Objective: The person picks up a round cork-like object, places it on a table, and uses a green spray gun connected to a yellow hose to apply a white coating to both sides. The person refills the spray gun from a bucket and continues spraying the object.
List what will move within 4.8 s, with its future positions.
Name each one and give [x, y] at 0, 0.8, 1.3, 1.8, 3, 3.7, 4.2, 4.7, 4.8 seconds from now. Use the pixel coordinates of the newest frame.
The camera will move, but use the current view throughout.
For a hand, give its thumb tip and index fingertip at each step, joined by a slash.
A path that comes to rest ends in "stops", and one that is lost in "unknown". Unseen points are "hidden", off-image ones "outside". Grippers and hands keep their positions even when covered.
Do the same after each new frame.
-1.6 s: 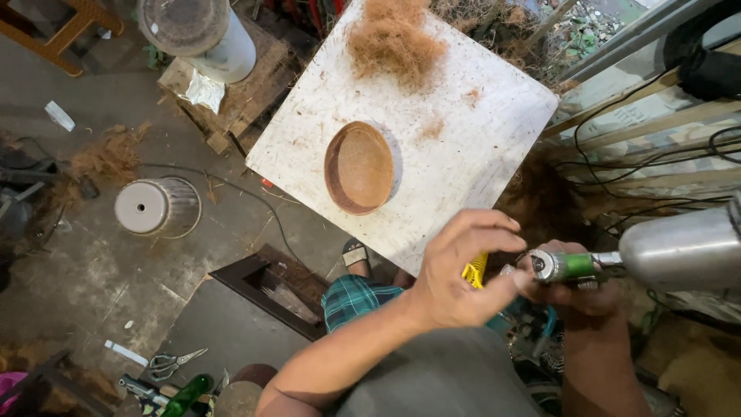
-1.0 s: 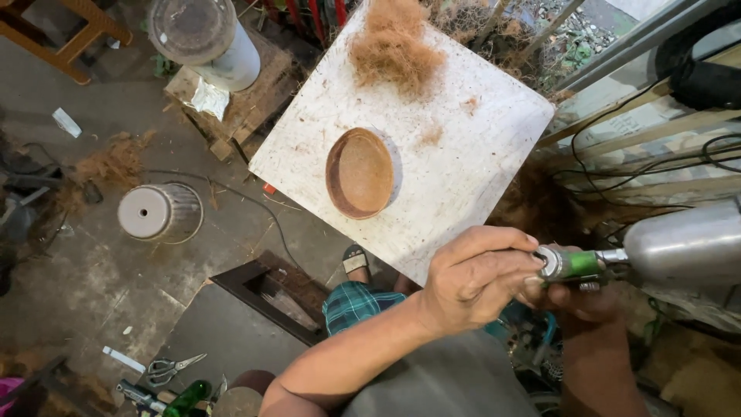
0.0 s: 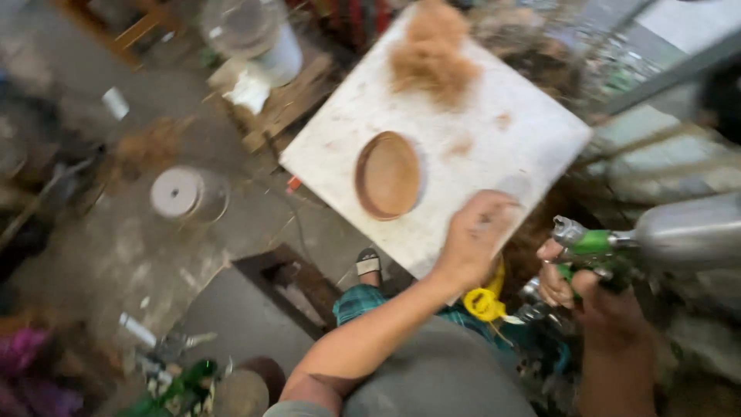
brown cork-like oval bowl: [387, 176] [390, 176] [390, 176] [382, 188] [379, 187] [380, 186] [377, 185] stops
green spray gun with metal cup: [602, 246] [497, 245] [462, 232] [445, 224] [431, 230] [451, 192] [440, 183] [419, 197] [415, 200]
white round cup lid: hidden [524, 199] [464, 185] [433, 178] [420, 189] [447, 145] [442, 133] [416, 151] [411, 155]
yellow coiled air hose: [486, 301] [472, 314] [475, 313] [476, 314] [471, 309] [467, 306] [459, 301] stops
left hand: [504, 214]/[504, 217] [389, 203]/[366, 200] [386, 216]/[344, 185] [383, 222]/[342, 194] [376, 223]/[339, 198] [381, 218]/[347, 195] [375, 216]/[345, 197] [371, 212]/[342, 195] [370, 212]/[342, 195]
right hand: [586, 283]/[545, 257] [479, 254]/[469, 254] [449, 242]/[457, 253] [433, 236]/[449, 250] [426, 245]/[439, 257] [444, 203]/[452, 222] [432, 194]/[438, 211] [412, 210]/[422, 224] [409, 213]/[420, 226]

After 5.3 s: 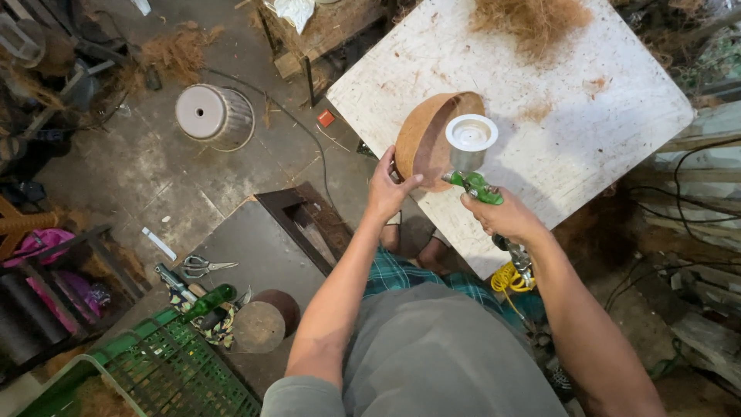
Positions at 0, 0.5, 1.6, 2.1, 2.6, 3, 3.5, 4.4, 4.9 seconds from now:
brown cork-like oval bowl: [435, 139] [442, 139] [446, 143] [431, 138] [440, 134] [439, 126] [438, 109] [469, 102] [451, 108]
green spray gun with metal cup: [475, 184] [482, 199] [525, 166] [541, 181] [512, 204] [488, 181] [481, 171] [472, 187] [495, 194]
white round cup lid: [471, 132] [465, 153] [528, 110] [581, 131] [532, 153] [494, 113] [479, 98] [462, 124] [486, 134]
yellow coiled air hose: [511, 278] [521, 275] [525, 281] [509, 277] [510, 280] [513, 288] [523, 284] [554, 242] [532, 288]
left hand: [423, 177]/[391, 146] [427, 185]/[397, 146] [427, 184]/[395, 146] [402, 173]/[392, 163] [397, 180]/[402, 161] [402, 183]/[408, 154] [403, 176]/[407, 140] [418, 171]/[404, 125] [411, 172]/[393, 130]
right hand: [461, 197]/[477, 215] [478, 214]/[489, 226] [509, 179]/[519, 193] [520, 185]/[511, 185] [490, 209]/[493, 218] [472, 186]/[480, 201] [460, 175]/[473, 191] [454, 193]/[465, 193] [478, 205]/[488, 203]

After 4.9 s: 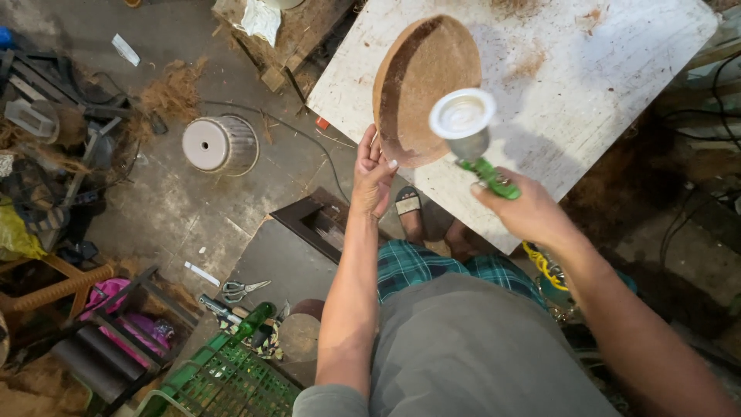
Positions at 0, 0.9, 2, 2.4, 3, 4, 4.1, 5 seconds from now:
brown cork-like oval bowl: [426, 90] [420, 124] [434, 117] [416, 124] [403, 123] [393, 129] [390, 131] [404, 119]
green spray gun with metal cup: [486, 174] [549, 187] [568, 192] [527, 200] [502, 190] [503, 167] stops
white round cup lid: [462, 114] [566, 128] [602, 134] [538, 147] [504, 132] [508, 108] [509, 98] [509, 98]
left hand: [399, 166]/[373, 127] [435, 187]/[431, 158] [404, 124]/[403, 123] [381, 146]/[384, 141] [371, 157]/[379, 151] [359, 166]/[367, 159] [356, 168]/[365, 161] [374, 153]/[383, 149]
right hand: [468, 192]/[483, 183] [529, 197]/[544, 224] [535, 201]/[535, 199] [503, 207]/[510, 216] [479, 196]/[497, 218] [488, 179]/[501, 198] [488, 173]/[501, 193] [486, 175]/[493, 191]

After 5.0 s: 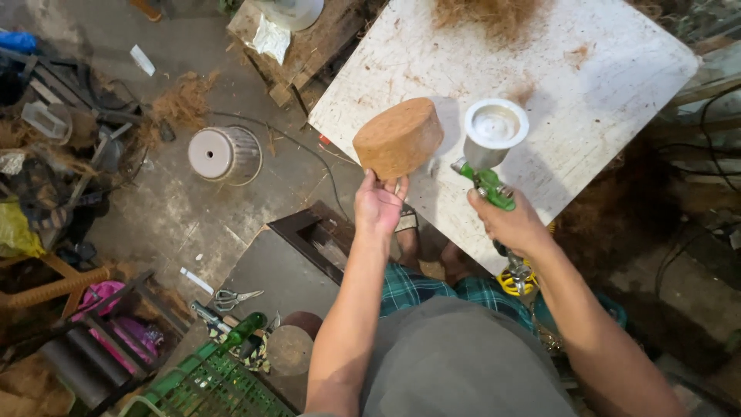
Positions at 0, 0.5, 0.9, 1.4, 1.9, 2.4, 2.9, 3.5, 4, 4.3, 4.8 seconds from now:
brown cork-like oval bowl: [398, 138] [413, 138] [414, 147] [409, 149] [406, 150] stops
green spray gun with metal cup: [486, 183] [500, 185] [499, 194] [495, 193] [498, 178] [497, 183] [502, 160] [487, 159] [466, 174] [457, 192] [474, 173]
white round cup lid: [496, 123] [510, 121] [496, 135] [492, 135] [498, 120] [497, 128] [510, 99] [496, 98] [464, 116] [447, 142] [475, 114]
yellow coiled air hose: [515, 280] [522, 281] [537, 284] [531, 280] [532, 276] [530, 273] [523, 274] [521, 272] [516, 275] [515, 272] [513, 282]
left hand: [368, 169]/[377, 165] [386, 167]/[391, 166] [378, 175]/[379, 174] [373, 172]/[370, 169] [371, 173]/[361, 166] [361, 171]/[354, 162] [363, 170]/[354, 159] stops
right hand: [472, 194]/[480, 210] [484, 197]/[493, 210] [487, 206]/[498, 222] [483, 208]/[490, 223] [486, 193]/[495, 212] [487, 197]/[497, 215] [490, 172]/[497, 192] [477, 173]/[485, 192] [456, 189]/[467, 204] [445, 204]/[456, 212] [461, 188]/[472, 203]

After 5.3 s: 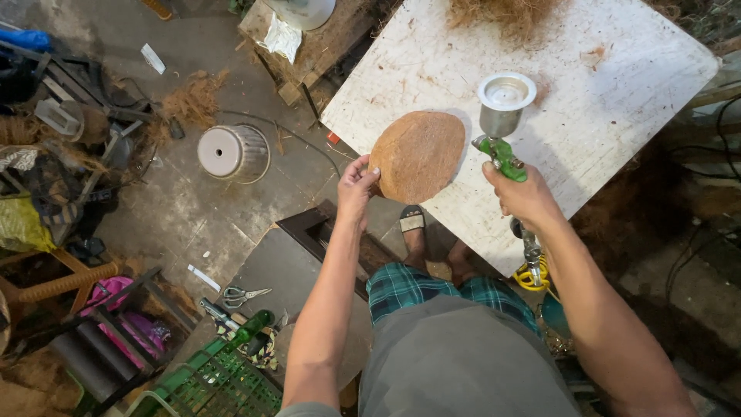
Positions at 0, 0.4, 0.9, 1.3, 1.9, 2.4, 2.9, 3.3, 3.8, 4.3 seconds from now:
brown cork-like oval bowl: [417, 156] [415, 153] [416, 150] [417, 148] [415, 150] [402, 153] [397, 157] [397, 158] [394, 163] [392, 164]
green spray gun with metal cup: [501, 155] [511, 163] [473, 202] [474, 208] [474, 207] [510, 195] [494, 190] [482, 194] [489, 165] [490, 157]
white round cup lid: [506, 90] [522, 103] [468, 149] [465, 157] [468, 155] [525, 139] [495, 136] [479, 143] [494, 107] [490, 99]
yellow coiled air hose: [530, 275] [528, 280] [551, 242] [550, 245] [549, 249] [522, 286] [529, 280] [527, 279] [529, 278] [532, 276]
left hand: [377, 170]/[368, 157] [374, 170]/[367, 160] [386, 170]/[378, 161] [387, 170]/[379, 160] [399, 171]/[356, 157] [368, 170]/[378, 176] [356, 177]/[375, 184] [357, 177]/[375, 185] [354, 181]/[374, 188] [353, 183]/[373, 189]
right hand: [490, 168]/[497, 189] [499, 177]/[505, 198] [453, 208]/[470, 223] [453, 214]/[468, 228] [455, 214]/[465, 210] [494, 207]/[499, 210] [482, 203]/[489, 209] [468, 204]/[475, 209] [478, 178]/[485, 191] [480, 171]/[491, 190]

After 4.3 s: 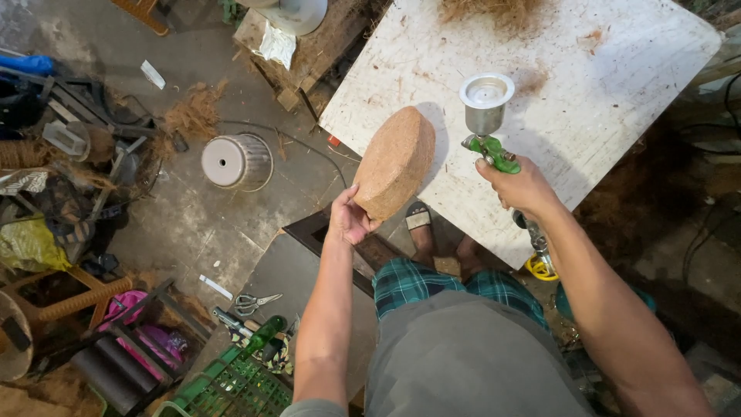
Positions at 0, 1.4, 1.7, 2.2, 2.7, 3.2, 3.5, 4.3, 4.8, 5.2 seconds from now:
brown cork-like oval bowl: [393, 162] [398, 144] [399, 143] [408, 139] [419, 123] [455, 124] stops
green spray gun with metal cup: [490, 149] [482, 188] [480, 198] [490, 197] [565, 197] [561, 213] [434, 208] [248, 210] [224, 161] [218, 124]
white round cup lid: [486, 90] [471, 138] [468, 153] [476, 152] [591, 144] [609, 171] [455, 175] [131, 187] [159, 79] [259, 7]
yellow coiled air hose: [541, 266] [558, 246] [567, 243] [576, 239] [551, 278] [532, 290] [536, 274] [286, 231] [258, 156] [253, 120]
left hand: [355, 184]/[375, 189] [364, 171]/[384, 182] [372, 170]/[389, 181] [390, 165]/[404, 177] [420, 167]/[390, 159] [477, 241]/[469, 207] [453, 258]/[414, 201] [259, 229]/[257, 222] [231, 180]/[226, 170] [225, 130]/[228, 129]
right hand: [481, 164]/[494, 182] [465, 199]/[479, 190] [463, 210]/[474, 199] [475, 208]/[487, 208] [540, 204]/[542, 196] [531, 212]/[531, 202] [404, 212]/[420, 209] [125, 214]/[112, 173] [155, 52]/[169, 73] outside

